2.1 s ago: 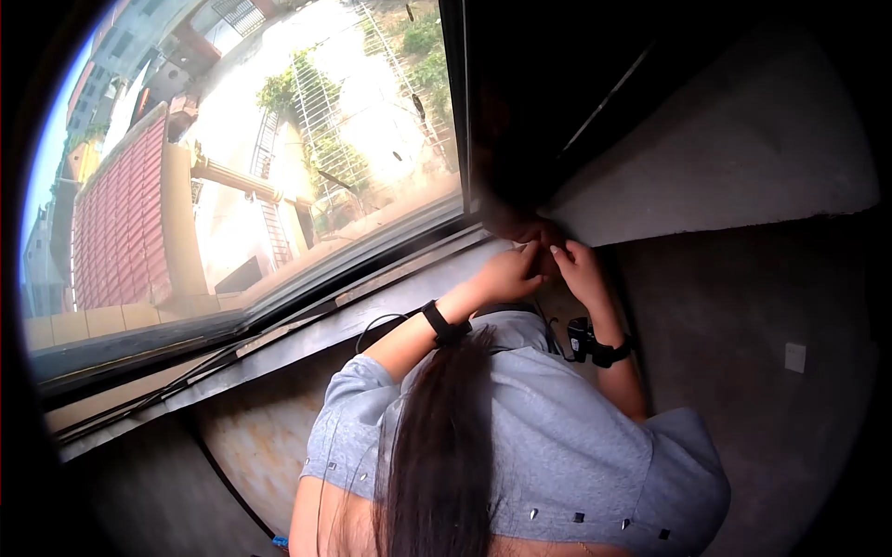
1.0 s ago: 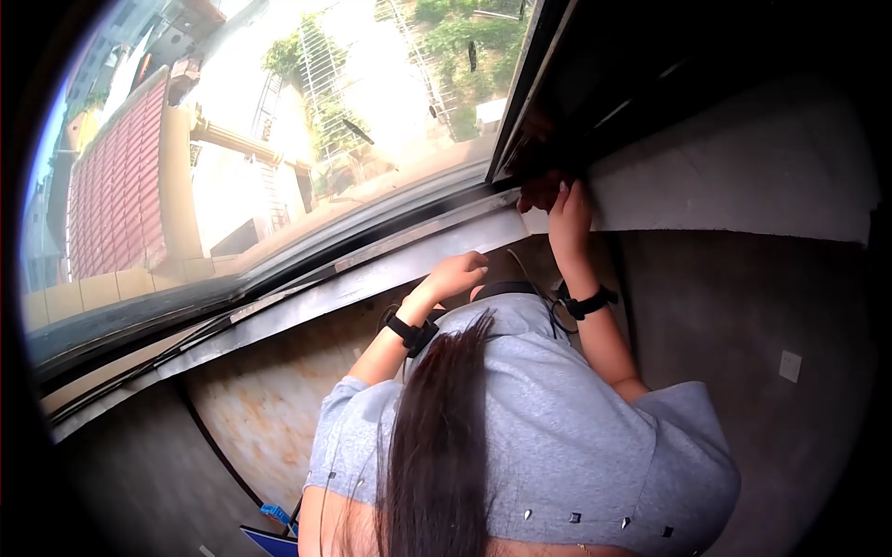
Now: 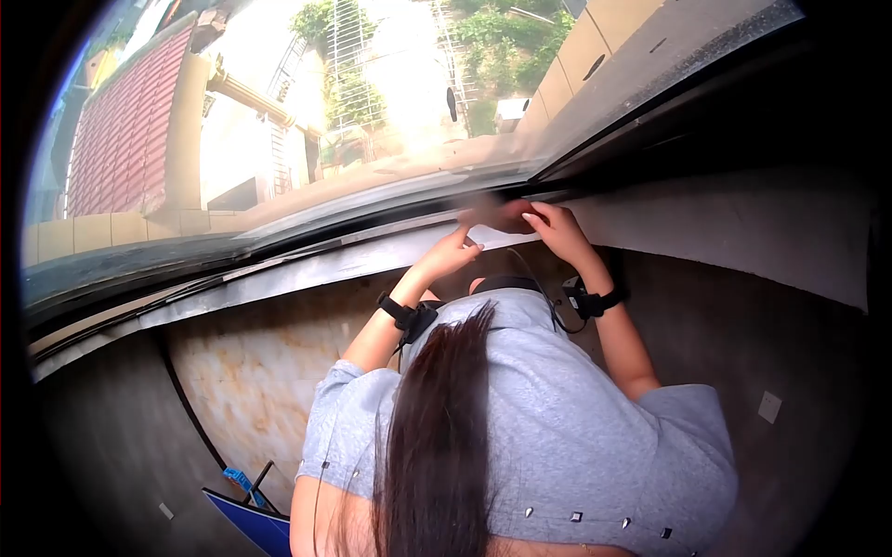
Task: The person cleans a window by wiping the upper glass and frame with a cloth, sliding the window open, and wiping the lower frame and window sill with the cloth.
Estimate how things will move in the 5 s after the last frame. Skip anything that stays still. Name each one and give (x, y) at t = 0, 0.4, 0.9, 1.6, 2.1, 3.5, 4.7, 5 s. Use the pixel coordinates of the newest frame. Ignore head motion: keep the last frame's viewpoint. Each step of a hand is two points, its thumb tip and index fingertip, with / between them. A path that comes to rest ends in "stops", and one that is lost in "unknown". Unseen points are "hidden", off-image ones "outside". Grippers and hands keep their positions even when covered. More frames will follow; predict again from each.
brown cloth: (507, 217) (521, 214) (416, 234) (290, 262) (492, 208) (343, 248) (322, 260) (345, 245)
left hand: (481, 248)/(479, 221) (471, 250)/(476, 235) (368, 283)/(380, 271) (309, 311)/(321, 300) (349, 268)/(367, 263) (329, 243)/(339, 245) (315, 251)/(333, 244) (333, 244)/(347, 245)
right hand: (523, 221)/(520, 215) (545, 199)/(544, 198) (432, 215)/(427, 214) (297, 244)/(300, 240) (519, 189)/(519, 189) (350, 234)/(361, 241) (319, 242)/(333, 243) (352, 230)/(362, 232)

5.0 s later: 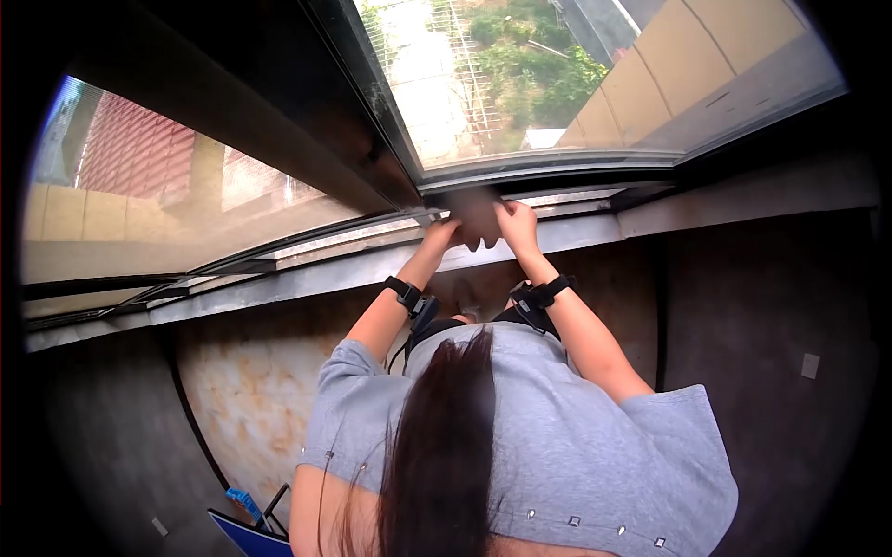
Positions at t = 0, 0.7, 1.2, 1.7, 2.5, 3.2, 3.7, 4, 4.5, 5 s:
brown cloth: (475, 219) (468, 255) (406, 232) (432, 236) (409, 146) outside (440, 147) (469, 139) (660, 70) (534, 137)
left hand: (459, 218)/(468, 222) (466, 273)/(471, 277) (403, 227)/(410, 224) (422, 240)/(421, 236) (469, 185)/(449, 150) (400, 70)/(278, 18) (445, 214)/(436, 170) (466, 213)/(477, 184) (646, 113)/(676, 80) (527, 170)/(550, 148)
right hand: (496, 201)/(496, 207) (476, 252)/(481, 250) (404, 213)/(415, 206) (441, 224)/(446, 222) (402, 131)/(415, 132) outside (449, 125)/(442, 112) (531, 126)/(498, 105) (674, 114)/(754, 125) (556, 174)/(577, 140)

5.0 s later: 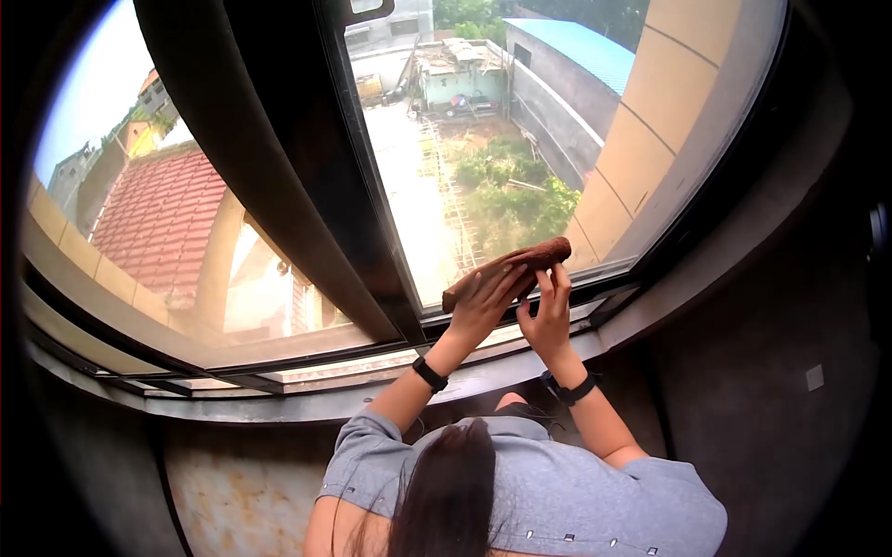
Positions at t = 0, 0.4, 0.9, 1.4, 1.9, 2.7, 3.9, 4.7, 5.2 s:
brown cloth: (509, 272) (522, 155) (662, 187) (567, 275) (522, 290) (629, 273) (449, 336) (348, 371) (279, 383)
left hand: (506, 300)/(522, 278) (502, 211)/(523, 181) (655, 219)/(682, 199) (558, 300)/(573, 285) (527, 315)/(531, 304) (609, 340)/(623, 308) (422, 465)/(398, 449) (375, 497)/(346, 491) (294, 420)/(276, 404)
right hand: (528, 299)/(539, 268) (533, 191)/(525, 158) (679, 198)/(694, 180) (582, 285)/(592, 268) (554, 293)/(551, 284) (645, 269)/(650, 257) (458, 321)/(445, 313) (365, 353)/(354, 352) (291, 377)/(277, 376)

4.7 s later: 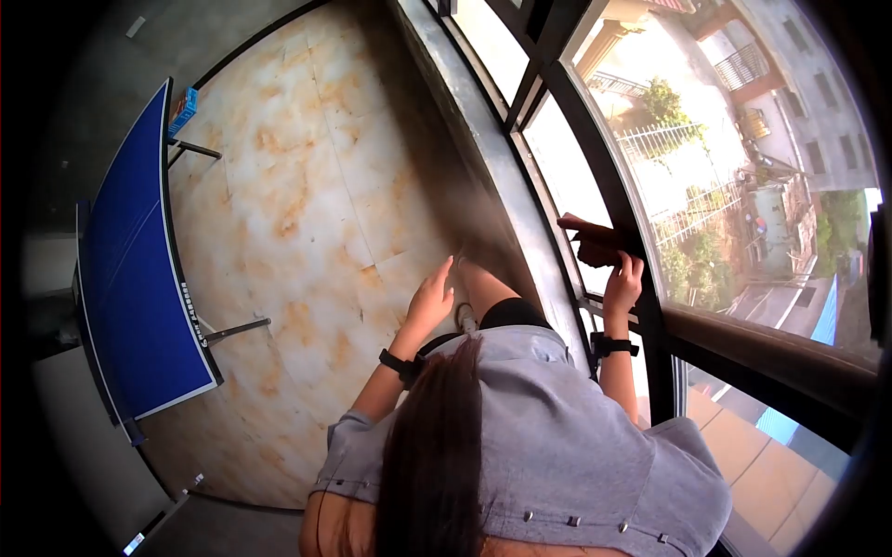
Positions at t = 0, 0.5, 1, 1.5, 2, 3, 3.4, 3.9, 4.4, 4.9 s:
brown cloth: (596, 241) (565, 158) (551, 90) (483, 45) (377, 31) outside outside hidden outside hidden
left hand: (450, 288)/(448, 255) (519, 177)/(527, 148) (543, 103)/(547, 82) (473, 56)/(478, 47) (373, 40)/(376, 33) outside outside unknown
right hand: (620, 262)/(621, 250) (576, 173)/(574, 156) (561, 104)/(559, 89) (487, 46)/(484, 35) (377, 33)/(379, 23) outside outside unknown

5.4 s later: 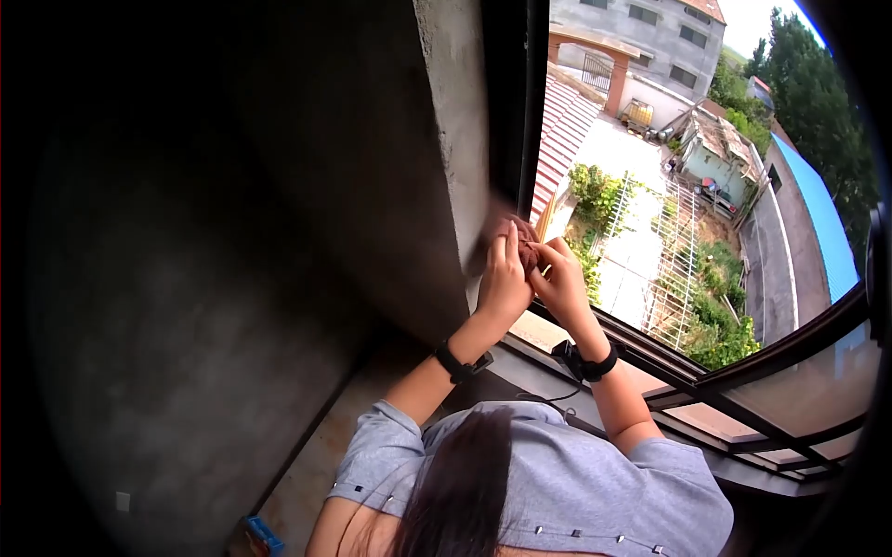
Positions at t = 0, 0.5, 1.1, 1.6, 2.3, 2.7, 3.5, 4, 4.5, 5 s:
brown cloth: (516, 242) (512, 206) (501, 165) (496, 249) (499, 233) (497, 216) (499, 250) (504, 307) (497, 288) (513, 311)
left hand: (530, 262)/(511, 221) (534, 234)/(504, 193) (523, 190)/(490, 145) (526, 272)/(503, 233) (529, 248)/(505, 216) (518, 236)/(486, 203) (517, 259)/(515, 249) (517, 304)/(513, 296) (518, 305)/(509, 277) (539, 328)/(510, 301)
right hand: (532, 266)/(530, 246) (530, 233)/(527, 213) (528, 196)/(525, 170) (521, 276)/(518, 258) (520, 255)/(515, 230) (513, 237)/(514, 219) (511, 270)/(511, 253) (514, 309)/(512, 300) (510, 298)/(511, 290) (534, 336)/(533, 323)

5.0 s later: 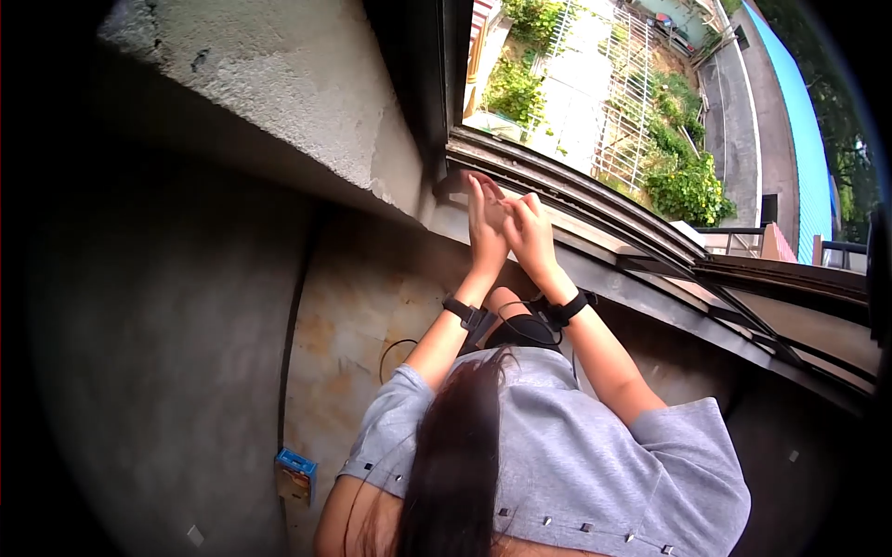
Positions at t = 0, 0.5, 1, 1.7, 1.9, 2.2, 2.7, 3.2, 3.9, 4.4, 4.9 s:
brown cloth: (475, 191) (575, 247) (546, 314) (504, 252) (501, 248) (498, 247) (498, 244) (535, 257) (578, 250) (601, 261) (555, 237)
left hand: (511, 207)/(469, 178) (584, 276)/(572, 231) (543, 322)/(548, 310) (500, 253)/(499, 244) (501, 241)/(496, 239) (504, 243)/(492, 240) (501, 239)/(492, 232) (501, 249)/(497, 229) (496, 239)/(498, 232) stops
right hand: (507, 220)/(504, 203) (594, 277)/(595, 267) (561, 317)/(562, 310) (510, 258)/(510, 247) (503, 254)/(507, 241) (502, 252)/(506, 240) (502, 249)/(507, 239) (550, 262)/(557, 254) (581, 251)/(583, 241) (613, 260)/(614, 251) (562, 242)/(556, 231)

